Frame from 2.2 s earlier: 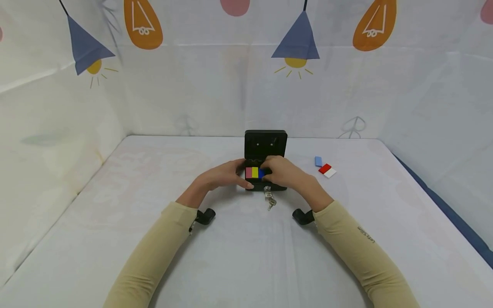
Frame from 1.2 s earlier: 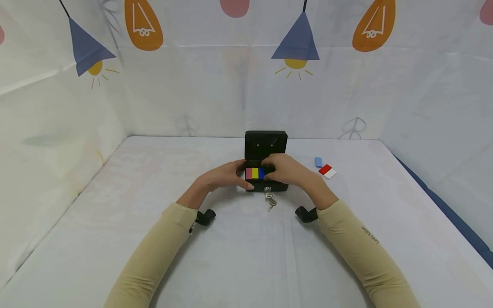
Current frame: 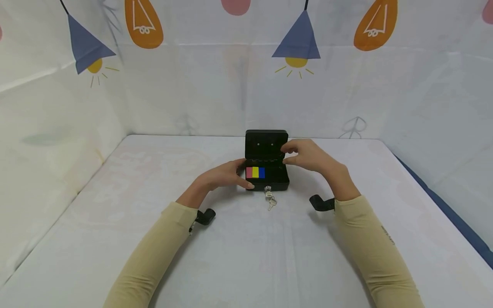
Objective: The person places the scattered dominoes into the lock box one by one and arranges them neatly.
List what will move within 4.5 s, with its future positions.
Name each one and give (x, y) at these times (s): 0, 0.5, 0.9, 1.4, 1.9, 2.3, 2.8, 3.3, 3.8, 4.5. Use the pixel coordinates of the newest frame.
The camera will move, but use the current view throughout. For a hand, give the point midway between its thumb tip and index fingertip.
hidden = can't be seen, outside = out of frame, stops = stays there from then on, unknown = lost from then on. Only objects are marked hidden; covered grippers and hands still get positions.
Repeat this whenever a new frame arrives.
light blue domino: (319, 161) (319, 161) (319, 161) (319, 161) (319, 161) (319, 160) (319, 161) (316, 161) (313, 159) (305, 156)
right hand: (284, 157) (295, 154) (304, 154) (313, 156) (317, 159) (319, 159) (320, 161) (316, 162) (314, 158) (305, 157)

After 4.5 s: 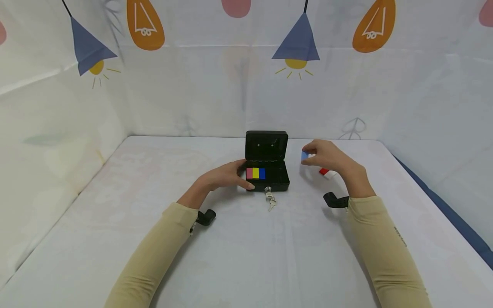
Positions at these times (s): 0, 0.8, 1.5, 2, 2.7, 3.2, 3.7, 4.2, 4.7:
light blue domino: (305, 157) (291, 159) (280, 165) (273, 169) (270, 172) stops
right hand: (305, 157) (290, 161) (278, 167) (271, 171) (268, 173) stops

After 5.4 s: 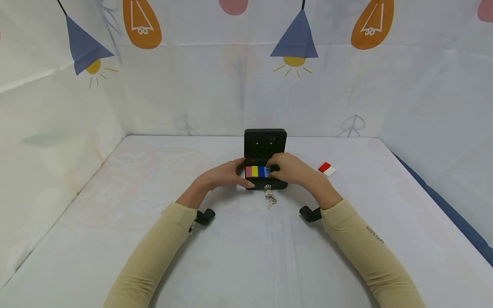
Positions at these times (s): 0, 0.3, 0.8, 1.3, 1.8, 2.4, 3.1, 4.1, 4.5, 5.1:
right hand: (268, 173) (269, 171) (272, 167) (277, 162) (287, 159) (298, 159) (312, 160) (323, 164) (325, 169) (325, 168)

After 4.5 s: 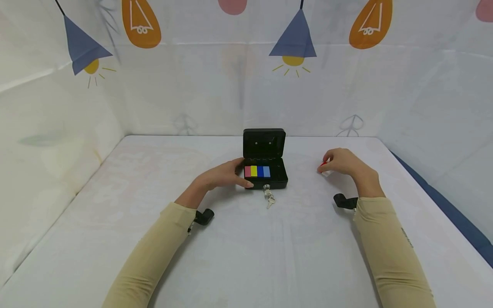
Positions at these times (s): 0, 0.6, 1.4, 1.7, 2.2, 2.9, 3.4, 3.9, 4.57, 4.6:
red domino: (324, 164) (323, 164) (315, 159) (312, 159) (306, 159) (294, 161) (288, 162) (281, 163) (276, 169) (276, 169)
right hand: (324, 168) (325, 168) (316, 161) (314, 160) (307, 160) (295, 163) (287, 164) (281, 165) (275, 171) (275, 171)

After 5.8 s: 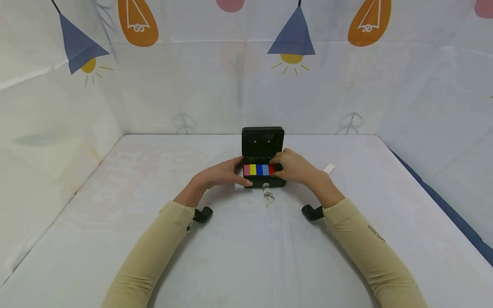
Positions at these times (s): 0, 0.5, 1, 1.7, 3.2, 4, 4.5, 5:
right hand: (272, 171) (272, 172) (274, 168) (281, 162) (317, 161) (329, 166) (333, 169) (331, 165)

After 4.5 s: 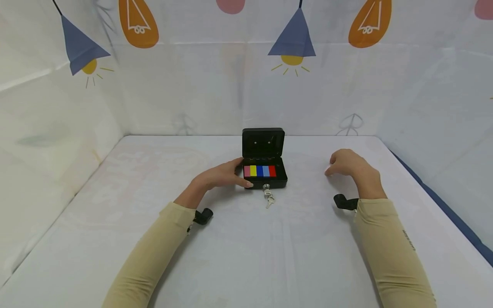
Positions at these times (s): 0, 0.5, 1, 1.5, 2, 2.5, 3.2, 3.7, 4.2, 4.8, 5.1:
white domino: (330, 167) (328, 165) (323, 164) (317, 164) (310, 164) (300, 165) (288, 162) (280, 165) (278, 169) stops
right hand: (333, 170) (331, 166) (326, 164) (319, 164) (312, 165) (300, 166) (288, 164) (280, 166) (277, 170) stops

